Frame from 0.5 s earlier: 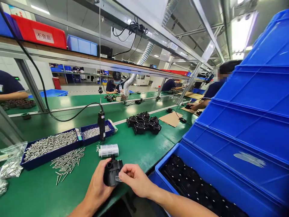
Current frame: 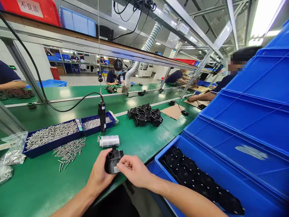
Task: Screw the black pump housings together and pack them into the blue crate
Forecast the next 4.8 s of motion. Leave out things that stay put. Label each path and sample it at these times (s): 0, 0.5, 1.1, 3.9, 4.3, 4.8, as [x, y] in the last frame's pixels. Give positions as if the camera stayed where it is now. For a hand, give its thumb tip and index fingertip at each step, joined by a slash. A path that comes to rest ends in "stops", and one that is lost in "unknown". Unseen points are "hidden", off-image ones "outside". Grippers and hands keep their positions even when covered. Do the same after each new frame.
black pump housing: [113, 162] [113, 162] [113, 162] [177, 162] hidden hidden
roll of silver labels: [110, 141] [110, 141] [110, 141] [110, 141] [112, 143] [111, 149]
left hand: [116, 165]/[112, 151] [117, 165]/[112, 150] [116, 164]/[112, 151] [108, 150]/[103, 143] [107, 149]/[103, 141] [109, 151]/[108, 144]
right hand: [116, 166]/[121, 171] [117, 166]/[122, 173] [119, 165]/[120, 156] [176, 165]/[174, 153] [120, 139]/[117, 134] [115, 151]/[112, 143]

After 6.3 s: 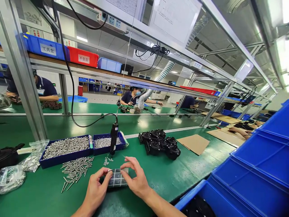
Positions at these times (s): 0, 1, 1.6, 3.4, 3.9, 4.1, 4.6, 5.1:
roll of silver labels: [116, 178] [118, 184] [118, 181] [116, 168] stops
black pump housing: [173, 151] [173, 151] [173, 151] [142, 184] [122, 197] [120, 190] stops
small silver label: hidden hidden hidden hidden [141, 200] [131, 200] [125, 203] [125, 200]
left hand: [113, 171]/[112, 177] [114, 173]/[114, 178] [116, 176]/[116, 180] [128, 215]/[127, 180] [122, 202]/[118, 167] [117, 191]/[113, 161] stops
right hand: [124, 170]/[125, 158] [122, 181]/[124, 160] [121, 179]/[123, 159] [143, 180]/[146, 157] [144, 191]/[150, 162] [133, 195]/[141, 162] [128, 198]/[137, 166] [128, 196]/[136, 166]

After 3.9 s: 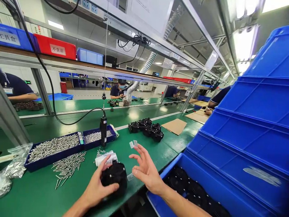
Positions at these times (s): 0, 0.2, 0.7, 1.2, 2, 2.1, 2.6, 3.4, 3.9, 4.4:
black pump housing: [114, 179] [112, 174] [113, 174] [113, 173] [113, 175] [112, 180] [111, 177] [108, 173] stops
black pump housing: [158, 136] [158, 136] [158, 136] [158, 136] [158, 136] [158, 136] [156, 138] [139, 160] [137, 179] [134, 170]
small silver label: [130, 177] [122, 180] [117, 183] [118, 181] hidden hidden hidden hidden hidden hidden
left hand: [116, 184]/[110, 157] [110, 175]/[105, 152] [111, 175]/[107, 152] [111, 174]/[106, 152] [113, 181]/[106, 155] [113, 185]/[109, 157] unknown
right hand: [132, 170]/[137, 146] [123, 175]/[129, 148] [120, 179]/[126, 152] [120, 177]/[126, 152] [115, 191]/[125, 152] [128, 164]/[134, 141] [157, 133]/[165, 123] [143, 148]/[148, 137] [132, 167]/[137, 143] [143, 168]/[144, 154]

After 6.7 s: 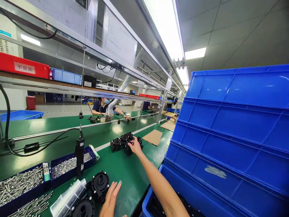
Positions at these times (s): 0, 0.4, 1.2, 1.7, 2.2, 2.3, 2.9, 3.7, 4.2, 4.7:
black pump housing: [129, 147] [129, 205] [119, 204] [119, 204] [119, 204] [119, 204] [118, 175] [113, 171] stops
small silver label: hidden hidden hidden hidden hidden hidden hidden [117, 199] [125, 141] [121, 144]
left hand: [125, 208]/[119, 182] outside/[120, 190] [118, 212]/[112, 184] [120, 212]/[112, 184] [119, 212]/[112, 184] [117, 214]/[112, 185] outside/[121, 201] [125, 212]/[119, 198] [122, 213]/[115, 189] [125, 211]/[122, 189]
right hand: [127, 139]/[129, 138] [124, 187]/[126, 164] [123, 209]/[129, 216] [122, 209]/[127, 214] [125, 212]/[124, 198] [123, 215]/[125, 181] [118, 190]/[119, 164] [118, 201]/[120, 199] [121, 138]/[123, 139] [118, 142]/[119, 143]

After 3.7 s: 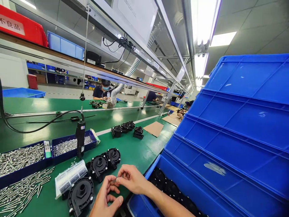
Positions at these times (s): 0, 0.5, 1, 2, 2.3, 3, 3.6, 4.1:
black pump housing: [117, 131] [117, 131] [119, 136] [117, 188] stops
small silver label: [116, 181] [127, 129] [122, 131] [139, 182] [130, 201] [123, 198] stops
left hand: [122, 193]/[117, 180] [120, 193]/[114, 171] [122, 191]/[120, 172] [119, 191]/[115, 173] [115, 183]/[115, 174] [114, 180]/[115, 173] stops
right hand: [117, 183]/[118, 181] [123, 125]/[124, 126] [119, 129]/[120, 130] [142, 180]/[143, 181] [130, 202]/[134, 199] [125, 200]/[129, 201] [126, 197]/[129, 200] [129, 192]/[132, 194]

